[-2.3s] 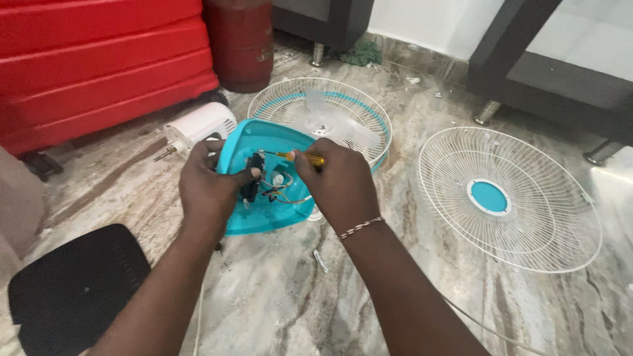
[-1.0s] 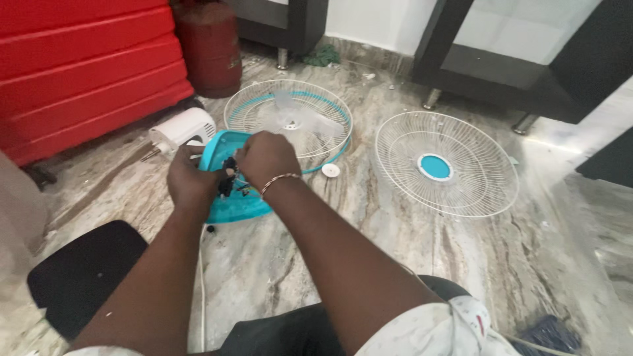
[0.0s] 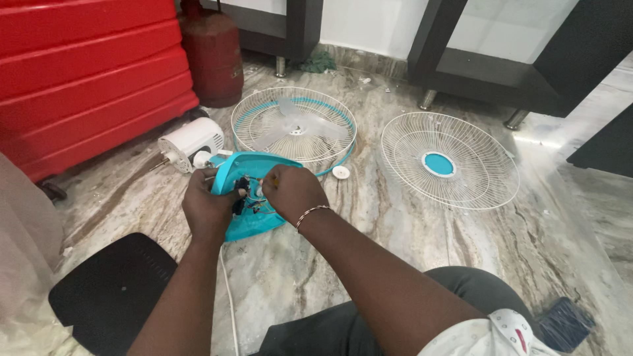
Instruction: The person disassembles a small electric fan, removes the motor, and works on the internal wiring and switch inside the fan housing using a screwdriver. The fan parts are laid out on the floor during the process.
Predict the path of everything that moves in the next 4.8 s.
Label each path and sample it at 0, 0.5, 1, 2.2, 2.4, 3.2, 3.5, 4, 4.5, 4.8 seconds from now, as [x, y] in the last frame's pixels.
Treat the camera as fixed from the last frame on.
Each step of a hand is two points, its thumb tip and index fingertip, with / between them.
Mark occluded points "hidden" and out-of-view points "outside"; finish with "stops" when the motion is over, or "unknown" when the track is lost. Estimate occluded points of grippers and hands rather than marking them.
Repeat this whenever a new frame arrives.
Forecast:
right hand: [264, 183]/[272, 183] [267, 191]/[273, 183] [263, 182]/[276, 194] [273, 191]/[273, 182] [272, 191]/[273, 183] [265, 194]/[278, 187] [273, 191]/[276, 188] [265, 187]/[278, 196] [265, 186]/[274, 192] [260, 190]/[272, 183]

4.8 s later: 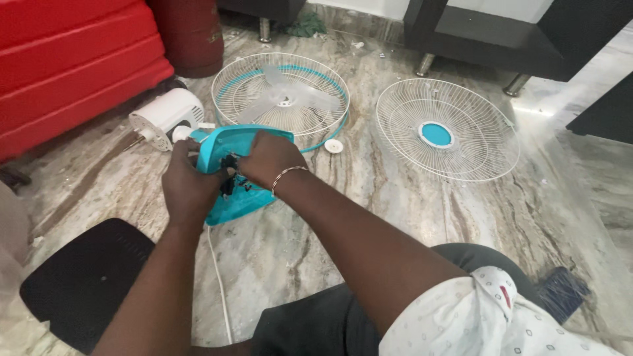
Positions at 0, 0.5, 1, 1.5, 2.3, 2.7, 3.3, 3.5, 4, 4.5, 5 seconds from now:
yellow-handled screwdriver: hidden hidden [250, 163] [256, 173] [257, 175] [252, 171] [243, 165] [238, 159] [250, 179] [248, 171] [246, 163]
left hand: [233, 170]/[202, 150] [232, 164]/[219, 149] [234, 164]/[216, 143] stops
right hand: [244, 162]/[258, 154] [243, 161]/[253, 160] [246, 165]/[251, 162] [237, 163]/[244, 176] [239, 164]/[244, 177] [250, 175]/[256, 176] [243, 169]/[249, 163] [250, 166]/[252, 165] [235, 167]/[235, 173] [244, 167]/[249, 170] [237, 166]/[251, 166]

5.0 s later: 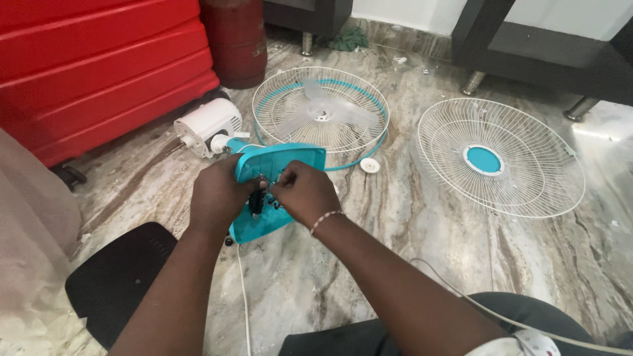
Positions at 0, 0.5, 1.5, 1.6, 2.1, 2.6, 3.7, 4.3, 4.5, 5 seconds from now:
yellow-handled screwdriver: [280, 183] [289, 197] [280, 189] [274, 185] [286, 201] [270, 182] [287, 202] [275, 189] [281, 197] [284, 203]
right hand: [270, 187]/[284, 187] [276, 184]/[280, 191] [274, 192]/[281, 188] [279, 190]/[282, 190] [275, 188]/[277, 193] [275, 190]/[278, 191] [273, 185]/[268, 190] [264, 185]/[272, 188] [265, 189]/[269, 199] [268, 185]/[262, 190]

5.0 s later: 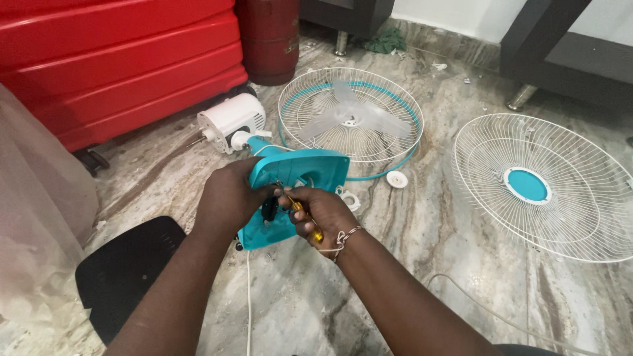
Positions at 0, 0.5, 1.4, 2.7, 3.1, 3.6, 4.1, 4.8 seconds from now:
yellow-handled screwdriver: [301, 211] [286, 199] [307, 189] [269, 262] [228, 279] [248, 259] [276, 251] [295, 248]
left hand: [274, 190]/[271, 167] [278, 189]/[271, 165] [277, 193]/[263, 159] [263, 234]/[263, 223] [253, 218]/[264, 210] [219, 225]/[224, 218] [221, 230]/[221, 228] [268, 263]/[267, 266]
right hand: [285, 189]/[279, 194] [292, 202]/[288, 197] [302, 192]/[301, 186] [268, 268]/[268, 259] [243, 282]/[236, 276] [262, 265]/[256, 262] [276, 253]/[280, 255] [276, 258]/[275, 254]

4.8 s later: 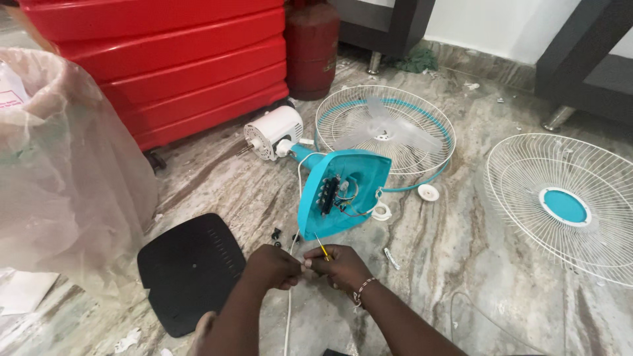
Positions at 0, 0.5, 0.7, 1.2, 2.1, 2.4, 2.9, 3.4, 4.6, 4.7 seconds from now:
yellow-handled screwdriver: [326, 255] [331, 249] [337, 250] [338, 251] [347, 247] [358, 251] [361, 252] [361, 252] [346, 240] [347, 240]
small metal screw: hidden hidden hidden hidden hidden [301, 267] [334, 262] [335, 264] hidden hidden
left hand: [299, 268]/[298, 271] [293, 259]/[298, 258] [251, 254]/[251, 253] [270, 270]/[270, 258] [279, 254]/[282, 253] [298, 269]/[300, 264] [328, 264]/[328, 259] [331, 265]/[330, 259] [322, 253]/[312, 273] [317, 257]/[286, 255]
right hand: [309, 263]/[307, 260] [314, 256]/[312, 253] [317, 256]/[318, 250] [318, 259]/[321, 252] [334, 268]/[333, 255] [337, 268]/[340, 258] [339, 268]/[342, 255] [339, 268]/[343, 258] [332, 248]/[331, 250] [331, 245]/[331, 246]

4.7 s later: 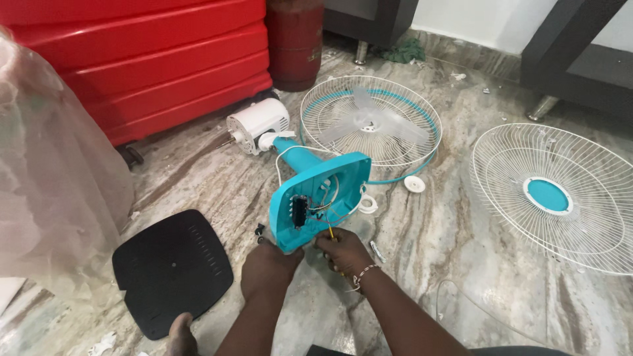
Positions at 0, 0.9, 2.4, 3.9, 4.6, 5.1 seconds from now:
teal fan base with white motor: [307, 187] [313, 179] [315, 167] [318, 172] [317, 167] [317, 166]
yellow-handled screwdriver: [332, 235] [331, 229] [334, 215] [347, 227] stops
small metal screw: hidden [305, 223] [306, 208] hidden hidden hidden
left hand: [302, 254]/[270, 253] [300, 222]/[289, 216] [303, 209]/[294, 199] [314, 203]/[301, 192] stops
right hand: [316, 241]/[317, 242] [311, 226]/[310, 224] [312, 210]/[311, 208] [338, 229]/[328, 222] [339, 229]/[330, 206] [337, 231]/[330, 210]

